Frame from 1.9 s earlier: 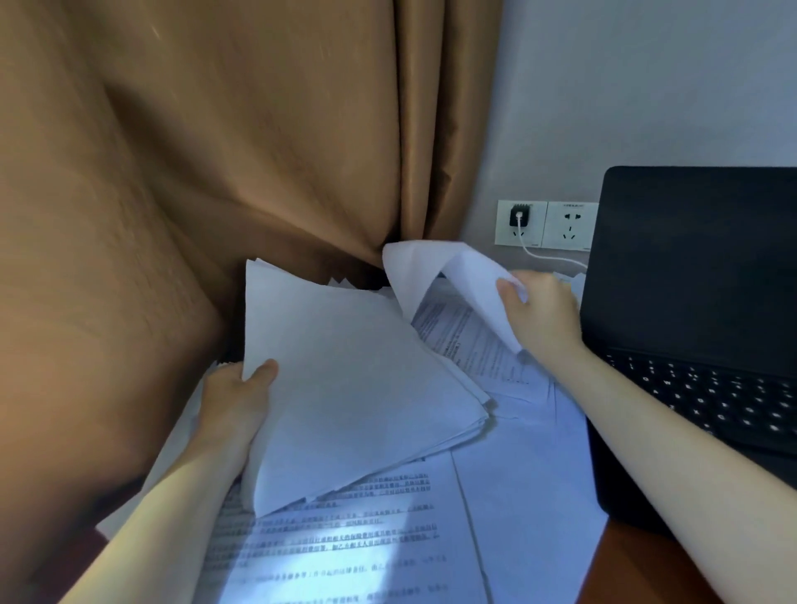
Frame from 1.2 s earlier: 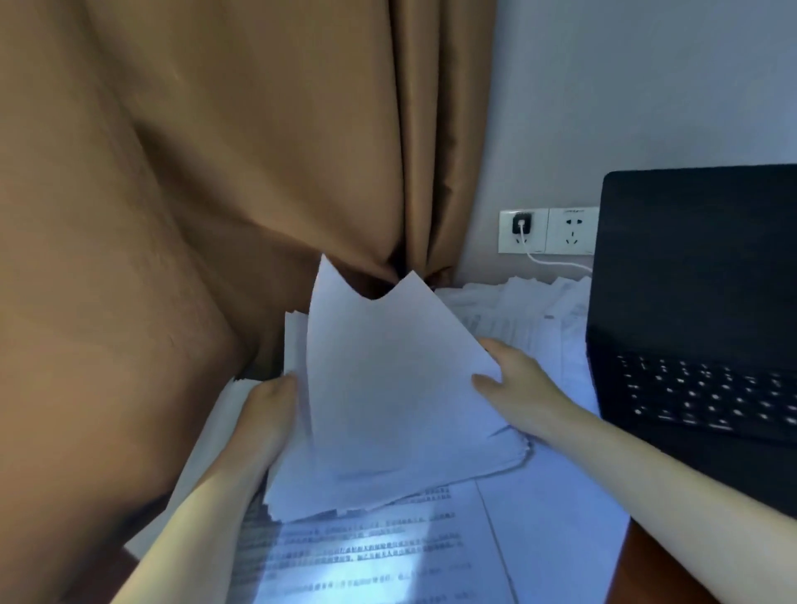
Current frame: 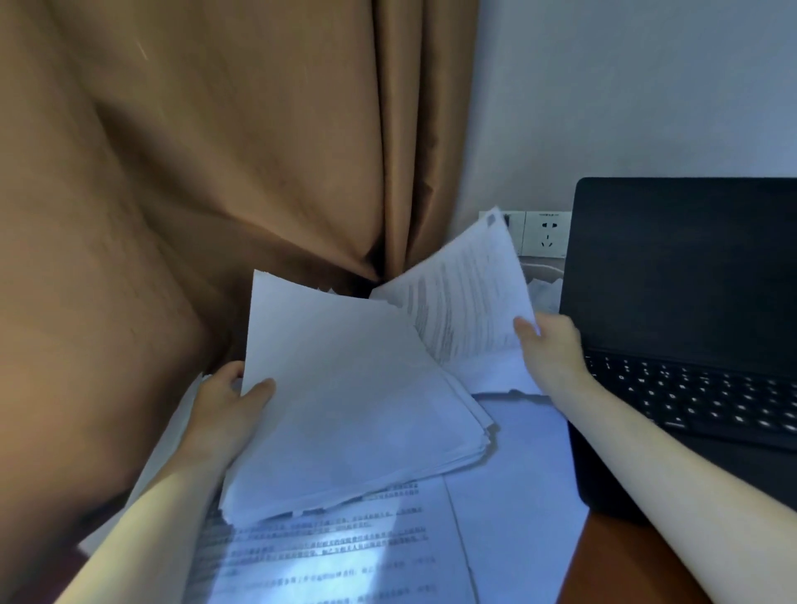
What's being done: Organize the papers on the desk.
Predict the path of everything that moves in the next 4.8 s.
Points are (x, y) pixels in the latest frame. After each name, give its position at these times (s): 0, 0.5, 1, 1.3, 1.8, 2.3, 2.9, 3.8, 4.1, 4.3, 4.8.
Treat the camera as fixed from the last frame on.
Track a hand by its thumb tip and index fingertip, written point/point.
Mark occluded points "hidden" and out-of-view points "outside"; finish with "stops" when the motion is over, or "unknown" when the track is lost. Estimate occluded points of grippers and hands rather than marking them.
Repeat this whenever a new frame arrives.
stack of white papers: (346, 399) (332, 399) (344, 397) (330, 412) (345, 401) (358, 410) (351, 411) (318, 339) (319, 337) (328, 335) (377, 329)
printed sheet with QR code: (463, 305) (473, 234) (509, 300) (400, 374) (403, 378) (368, 393) (345, 410) (302, 335) (297, 334) (302, 333) (357, 324)
text pages with underlined paragraphs: (330, 548) (330, 548) (330, 548) (330, 548) (330, 548) (330, 548) (330, 548) (330, 548) (319, 522) (320, 517) (522, 378)
left hand: (273, 377)/(272, 365) (252, 381)/(250, 378) (274, 379)/(274, 379) (272, 364)/(288, 374) (290, 384)/(293, 367) (286, 373)/(293, 371) (295, 388)/(305, 375) (251, 359)/(258, 348) (251, 361)/(259, 352) (257, 353)/(263, 347) (301, 344)/(304, 330)
right hand: (520, 322)/(523, 343) (569, 285)/(546, 279) (510, 345)/(503, 335) (403, 423)/(417, 434) (508, 330)/(500, 331) (460, 401)/(439, 385) (445, 401)/(437, 391) (398, 431)/(414, 396) (360, 443)/(377, 440) (366, 440)/(361, 432) (539, 352)/(533, 339)

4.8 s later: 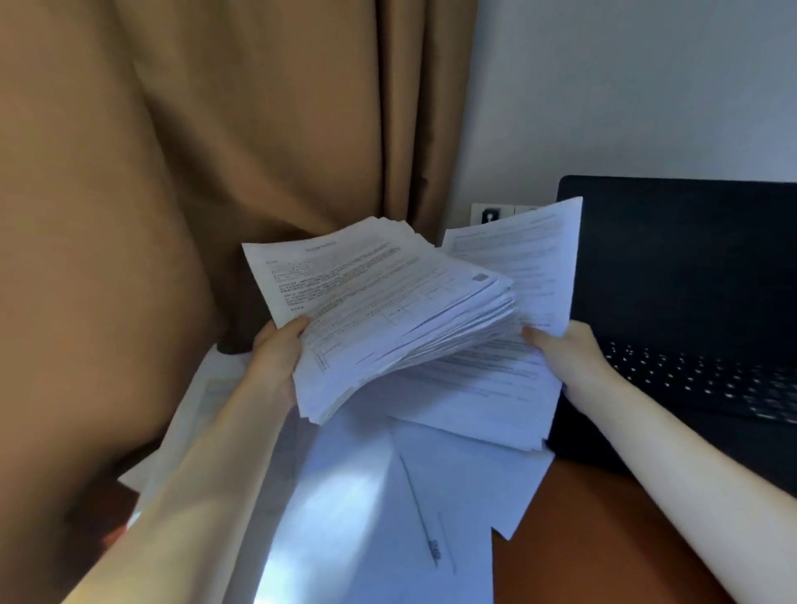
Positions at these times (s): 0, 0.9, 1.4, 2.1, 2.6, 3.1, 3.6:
stack of white papers: (380, 305) (387, 373) (395, 400) (401, 391) (351, 346) (297, 341) (293, 345)
printed sheet with QR code: (367, 293) (376, 360) hidden hidden hidden hidden hidden
text pages with underlined paragraphs: (504, 342) (550, 284) (416, 366) (412, 376) (356, 343) (283, 335) (274, 333)
white sheet with faint box outline: (342, 511) (342, 511) (342, 511) (342, 511) (342, 511) (295, 512) (290, 509)
left hand: (312, 316)/(314, 304) (329, 344)/(331, 334) (334, 348)/(338, 352) (335, 336)/(340, 346) (284, 330)/(277, 317) (217, 355)/(213, 354) (204, 365)/(202, 360)
right hand: (522, 328)/(518, 316) (584, 304)/(578, 294) (464, 332)/(452, 331) (480, 336)/(481, 352) (459, 359)/(458, 334) (393, 424)/(392, 381) (338, 430)/(351, 375)

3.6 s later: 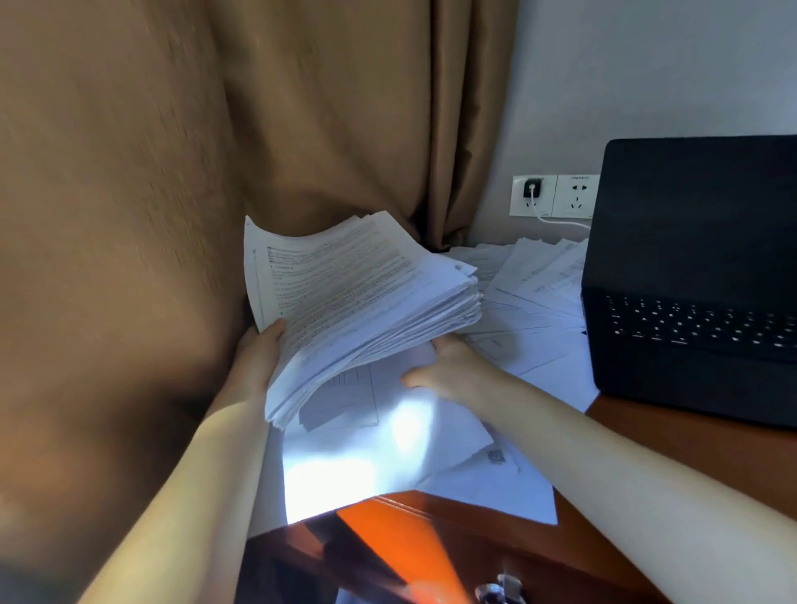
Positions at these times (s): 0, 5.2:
stack of white papers: (355, 305) (436, 300)
white sheet with faint box outline: (374, 423) (434, 290)
left hand: (284, 320)/(278, 318) (359, 282)/(357, 275)
right hand: (402, 372)/(409, 328) (528, 237)/(479, 209)

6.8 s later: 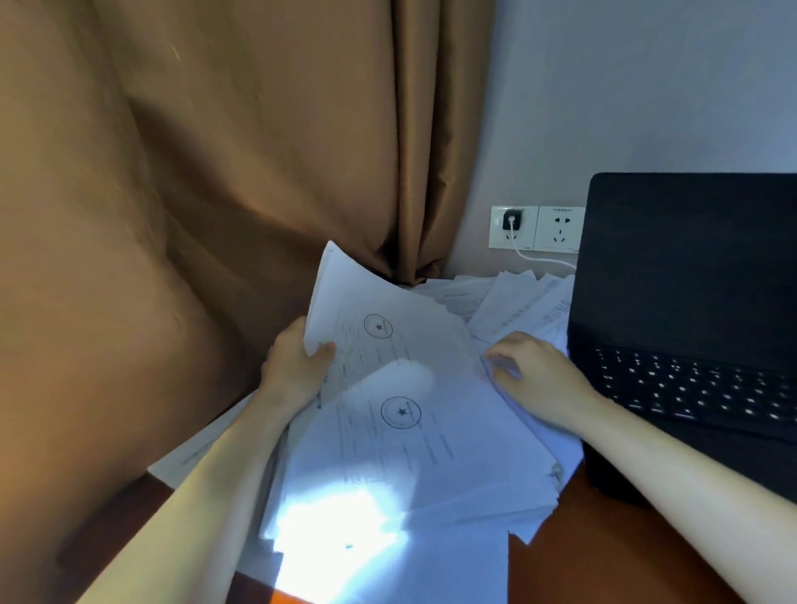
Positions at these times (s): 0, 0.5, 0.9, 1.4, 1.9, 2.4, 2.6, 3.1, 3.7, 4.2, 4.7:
stack of white papers: (398, 411) (404, 388) (401, 388) (399, 387) (383, 388) (365, 374) (366, 369) (370, 393) (381, 421) (386, 417) (387, 400)
sheet with two round stamps: (396, 405) (402, 381) (399, 381) (399, 382) (382, 383) (364, 361) (364, 356) (371, 383) hidden hidden hidden
printed sheet with table and QR code: (517, 318) (512, 311) (511, 315) (510, 314) (481, 313) (494, 318) (494, 318) (492, 322) (383, 342) (410, 366) (388, 367)
left hand: (330, 339)/(330, 322) (330, 328)/(330, 316) (331, 328)/(331, 316) (332, 328)/(332, 314) (317, 327)/(319, 317) (291, 319)/(291, 311) (294, 319)/(293, 312) (303, 330)/(308, 322) (301, 323)/(313, 339) (322, 336)/(324, 337) (319, 345)/(320, 333)
right hand: (492, 366)/(483, 366) (511, 321)/(527, 343) (498, 337)/(522, 346) (527, 330)/(521, 333) (455, 323)/(467, 344) (506, 339)/(508, 335) (480, 348)/(506, 336) (525, 317)/(519, 323) (380, 365)/(402, 378) (464, 349)/(458, 349) (479, 352)/(489, 344)

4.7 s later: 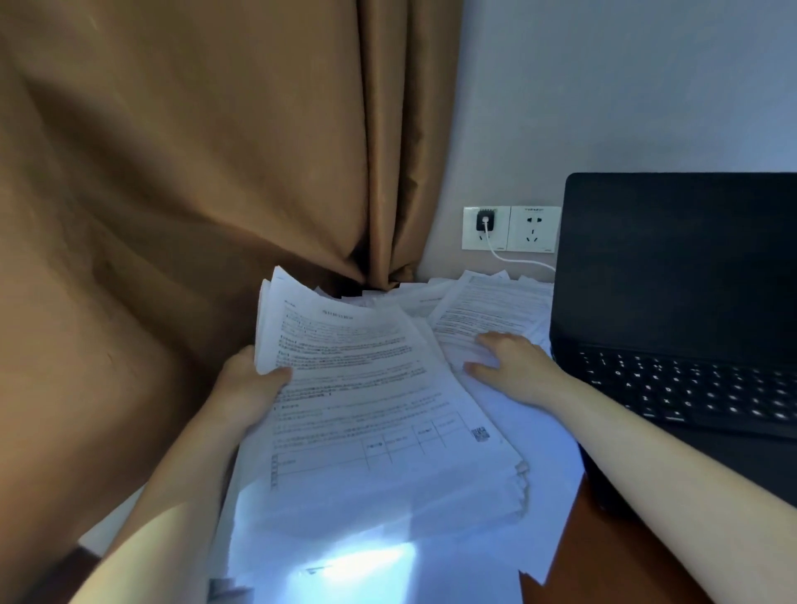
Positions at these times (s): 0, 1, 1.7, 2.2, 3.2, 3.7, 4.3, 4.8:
printed sheet with table and QR code: (367, 386) (351, 387) hidden hidden hidden hidden hidden hidden
sheet of dense text: (492, 318) (412, 287) (361, 402) (373, 404) (364, 401) (362, 399) hidden hidden
ID card photocopy sheet: hidden (511, 319) (511, 319) (503, 323) (500, 324) (485, 299) (362, 400) (350, 398)
left hand: (289, 368)/(289, 353) (278, 361)/(282, 355) (270, 358)/(277, 353) (284, 356)/(293, 352) (276, 353)/(286, 355) (277, 352)/(286, 353) (257, 339)/(262, 359) (281, 364)/(280, 345)
right hand: (463, 364)/(472, 354) (459, 359)/(446, 353) (480, 347)/(496, 350) (493, 342)/(511, 348) (483, 346)/(504, 357) (515, 363)/(500, 345) (389, 363)/(400, 362) (401, 386)/(408, 356)

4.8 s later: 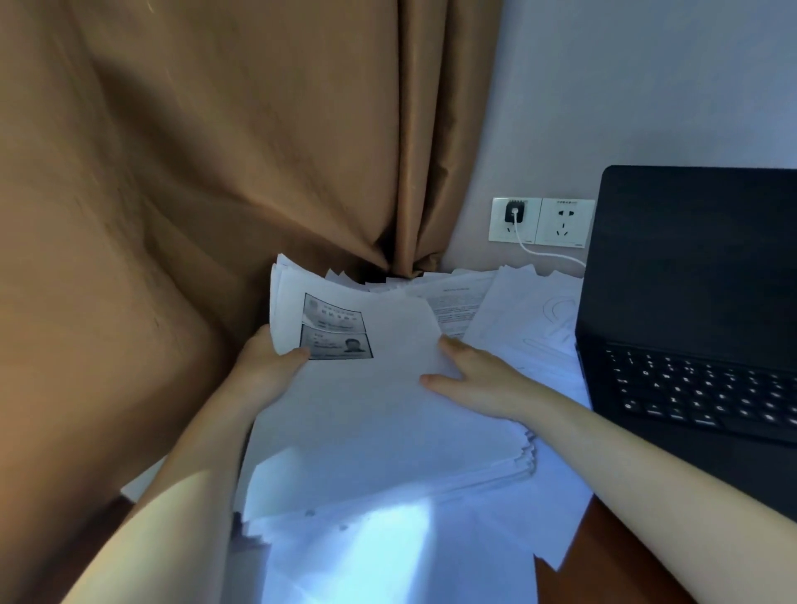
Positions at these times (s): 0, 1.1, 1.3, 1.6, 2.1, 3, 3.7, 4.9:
stack of white papers: (380, 399) (343, 413) (350, 419) (359, 427) (392, 428) (403, 315) (470, 292) (439, 275)
ID card photocopy sheet: (374, 380) (335, 397) (342, 411) hidden hidden hidden hidden hidden
printed contract pages with title: (455, 305) (463, 289) (369, 329) (387, 400) (405, 378) (392, 286) (461, 307) (434, 282)
left hand: (306, 344)/(306, 326) (240, 362)/(239, 353) (245, 359)/(251, 359) (262, 372)/(262, 364) (298, 361)/(302, 350) (274, 238)/(260, 197) (372, 13)/(308, 29) (283, 18)/(261, 42)
right hand: (422, 372)/(430, 343) (530, 321)/(518, 342) (443, 348)/(436, 359) (345, 412)/(369, 460) (458, 369)/(462, 348) (514, 256)/(495, 235) (653, 73)/(641, 38) (583, 20)/(642, 47)

